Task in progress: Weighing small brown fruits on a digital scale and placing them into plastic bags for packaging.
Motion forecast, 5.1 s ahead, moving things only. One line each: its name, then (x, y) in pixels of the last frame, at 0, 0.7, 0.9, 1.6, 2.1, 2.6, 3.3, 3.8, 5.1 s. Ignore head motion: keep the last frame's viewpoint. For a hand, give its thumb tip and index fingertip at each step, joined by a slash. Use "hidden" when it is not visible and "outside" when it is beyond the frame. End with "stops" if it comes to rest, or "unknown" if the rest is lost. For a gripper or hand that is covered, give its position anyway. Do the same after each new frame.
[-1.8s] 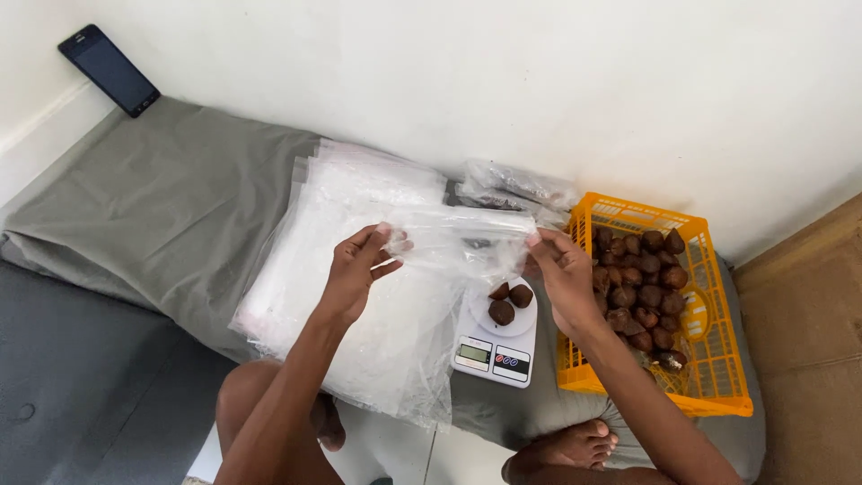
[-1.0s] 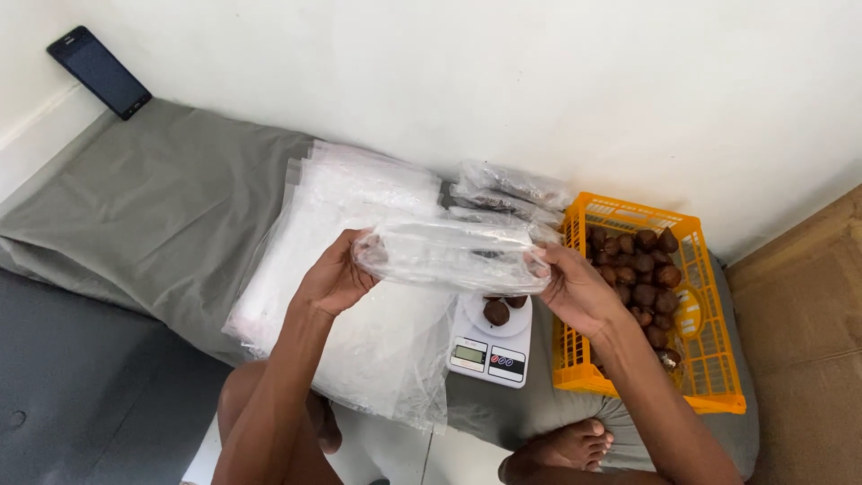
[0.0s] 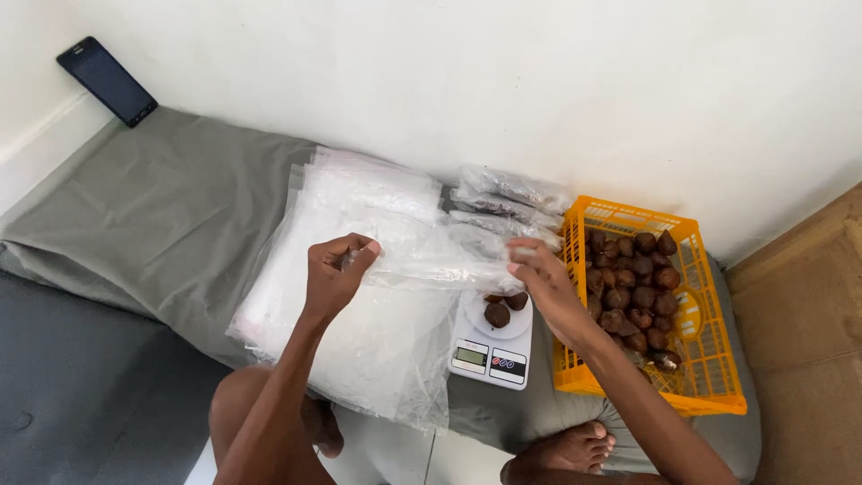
clear plastic bag: (442, 261) (456, 247) (458, 249) (452, 237) (460, 234) (463, 225) (472, 231) (460, 254) (455, 264)
left hand: (379, 246)/(359, 276) (388, 241)/(378, 234) (397, 249)/(397, 239) (405, 269)/(370, 195) (405, 259)/(381, 203) (384, 239)/(367, 217) (398, 240)/(389, 222) (384, 231)/(393, 236) (397, 256)/(388, 256)
right hand: (511, 262)/(509, 242) (523, 257)/(527, 221) (527, 250)/(528, 212) (513, 279)/(537, 208) (523, 256)/(539, 204) (534, 244)/(538, 219) (557, 239)/(558, 217) (535, 250)/(528, 245) (509, 270)/(536, 254)

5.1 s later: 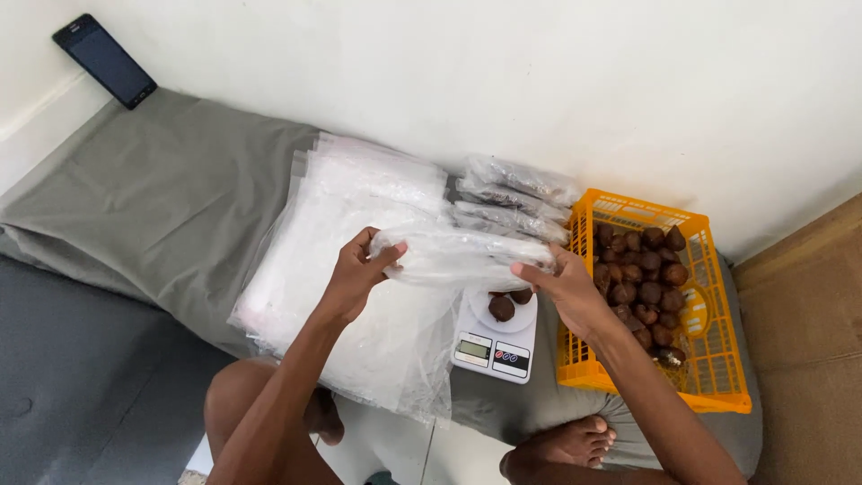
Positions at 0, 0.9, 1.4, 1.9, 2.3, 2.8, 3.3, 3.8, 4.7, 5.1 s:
clear plastic bag: (461, 256) (454, 263) (439, 229) (442, 232) (435, 226) (450, 242) (494, 254) (491, 262) (492, 273) (489, 275)
small brown fruit: (501, 309) (501, 309) (501, 309) (498, 306) (501, 311) (478, 296) (460, 283) (456, 279) (441, 287) (437, 285)
left hand: (401, 247)/(392, 247) (374, 273)/(389, 267) (385, 265)/(383, 231) (396, 275)/(387, 233) (398, 258)/(384, 229) (407, 277)/(403, 242) (438, 299)/(440, 260) (438, 296)/(436, 254) (444, 311)/(440, 268) (440, 312)/(441, 269)
right hand: (516, 263)/(543, 246) (542, 242)/(545, 237) (498, 317)/(509, 299) (492, 318)/(508, 294) (490, 321)/(510, 298) (492, 301)/(486, 285) (469, 302)/(470, 267) (467, 297)/(463, 269) (459, 306)/(443, 296) (468, 305)/(444, 297)

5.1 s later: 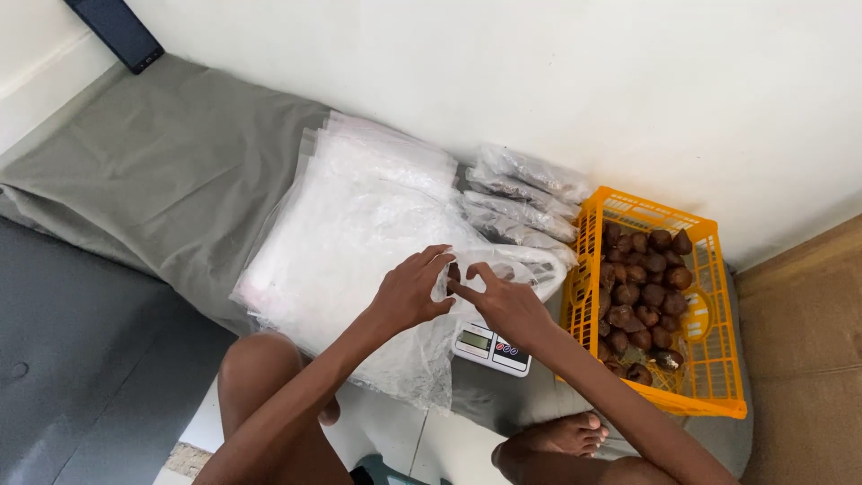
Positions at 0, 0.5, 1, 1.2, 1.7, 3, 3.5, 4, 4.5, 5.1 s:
clear plastic bag: (501, 269) (466, 267) (453, 242) (449, 243) (452, 246) (465, 276) (468, 277) (438, 291) stops
small brown fruit: (454, 276) (433, 269) (410, 248) (408, 249) (409, 252) (425, 278) (428, 284) (402, 280) (397, 287) (395, 289)
small brown fruit: (503, 277) (503, 277) (503, 277) (503, 277) (496, 286) (455, 298) (456, 289) (420, 294) stops
left hand: (449, 304)/(452, 260) (428, 289)/(432, 247) (406, 268)/(404, 225) (404, 269)/(401, 227) (405, 269)/(404, 227) (416, 293)/(426, 253) (418, 298)/(429, 260) (391, 294)/(404, 259) (384, 301)/(393, 265) (380, 302)/(391, 267)
right hand: (478, 298)/(454, 288) (498, 273)/(480, 260) (536, 271)/(534, 261) (516, 296)/(513, 264) (502, 304)/(501, 279) (454, 311)/(451, 281) (459, 307)/(460, 279) (452, 317)/(444, 297) (537, 306)/(526, 282) (534, 313)/(531, 289)

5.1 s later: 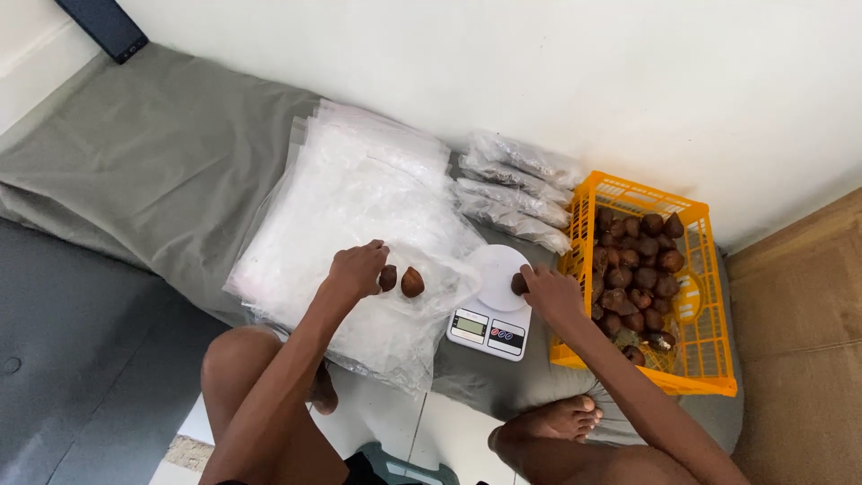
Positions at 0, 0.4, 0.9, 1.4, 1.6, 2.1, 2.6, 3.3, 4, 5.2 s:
clear plastic bag: (428, 280) (428, 281) (423, 278) (427, 279) (428, 278) (431, 268) (442, 255) (442, 255) (434, 254) (430, 263)
small brown fruit: (388, 278) (387, 278) (389, 276) (390, 277) (391, 274) (391, 264) (414, 250) (409, 258) (394, 241) hidden
small brown fruit: (412, 282) (412, 282) (412, 282) (412, 282) (412, 282) (418, 269) (431, 259) (430, 266) (423, 254) (410, 288)
small brown fruit: (520, 283) (513, 263) (444, 276) (437, 284) (437, 284) (445, 267) (456, 263) (455, 266) (448, 259) hidden
left hand: (373, 291)/(384, 256) (373, 293)/(383, 257) (375, 291)/(388, 256) (377, 279)/(393, 258) (381, 275)/(385, 231) (376, 264)/(366, 248) (411, 234)/(402, 216) (399, 247)/(397, 218) (367, 227)/(366, 223) (404, 236)/(400, 228)
right hand: (526, 299)/(524, 274) (505, 275)/(528, 252) (460, 284)/(453, 265) (471, 290)/(483, 269) (474, 294)/(483, 277) (488, 267)/(497, 266) (496, 255)/(497, 257) (497, 260)/(508, 256) (502, 267)/(506, 262) (468, 287)/(471, 279)

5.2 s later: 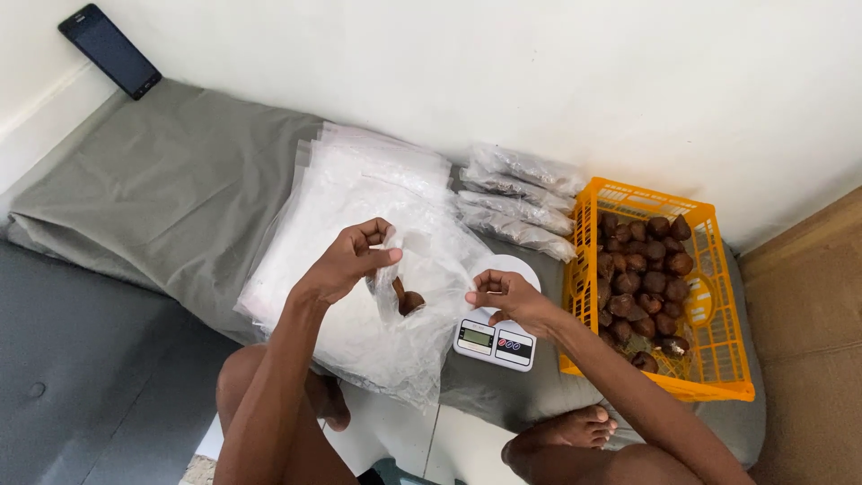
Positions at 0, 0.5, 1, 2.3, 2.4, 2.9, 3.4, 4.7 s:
clear plastic bag: (428, 276) (433, 267) (435, 261) (442, 264) (441, 261) (425, 261) (421, 262) (413, 258)
small brown fruit: hidden (405, 278) (415, 275) (424, 282) (419, 271) (392, 290) (394, 281) (387, 280)
small brown fruit: (409, 302) (430, 285) (436, 280) (449, 288) (445, 279) (416, 299) (411, 286) (412, 284)
small brown fruit: hidden (453, 289) (456, 282) (471, 290) (467, 281) (439, 300) (430, 290) (433, 285)
left hand: (400, 251)/(396, 243) (353, 241)/(357, 233) (363, 231)/(358, 231) (356, 240)/(355, 234) (349, 232)/(347, 228) (354, 230)/(350, 232) (374, 230)/(365, 230) (326, 220)/(327, 220)
right hand: (468, 298)/(471, 290) (502, 272)/(511, 271) (505, 269)/(505, 272) (527, 255)/(529, 246) (525, 256)/(524, 243) (496, 268)/(498, 272) (474, 288)/(476, 277) (494, 267)/(495, 269)

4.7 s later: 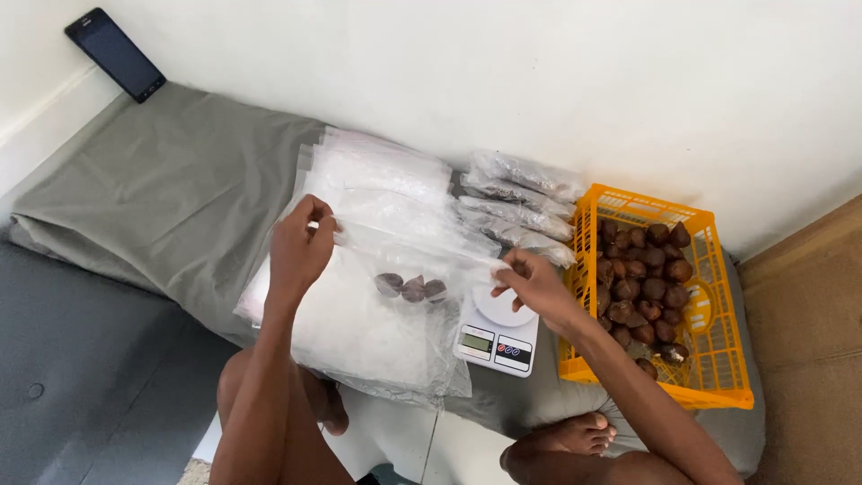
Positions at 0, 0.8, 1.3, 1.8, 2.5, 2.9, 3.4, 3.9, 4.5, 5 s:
small brown fruit: (414, 288) (401, 302) (412, 294) (417, 284) (416, 287) (415, 288) (424, 296) hidden hidden hidden
small brown fruit: (435, 290) (415, 305) (432, 297) (437, 286) (436, 283) (436, 288) (446, 294) (426, 273) (424, 276) (424, 282)
left hand: (329, 224)/(330, 224) (374, 255)/(363, 245) (325, 222)/(318, 219) (352, 224)/(352, 217) (370, 257)/(367, 248) (343, 236)/(333, 231) (322, 212)/(323, 200) (336, 214)/(326, 215) (349, 220)/(342, 222) (358, 232)/(351, 230)
right hand: (495, 272)/(497, 274) (479, 289)/(488, 285) (511, 256)/(517, 251) (512, 263)/(510, 258) (497, 269)/(500, 264) (517, 261)/(529, 264) (520, 250)/(529, 237) (503, 253)/(500, 251) (496, 257)/(503, 253) (490, 276)/(493, 270)

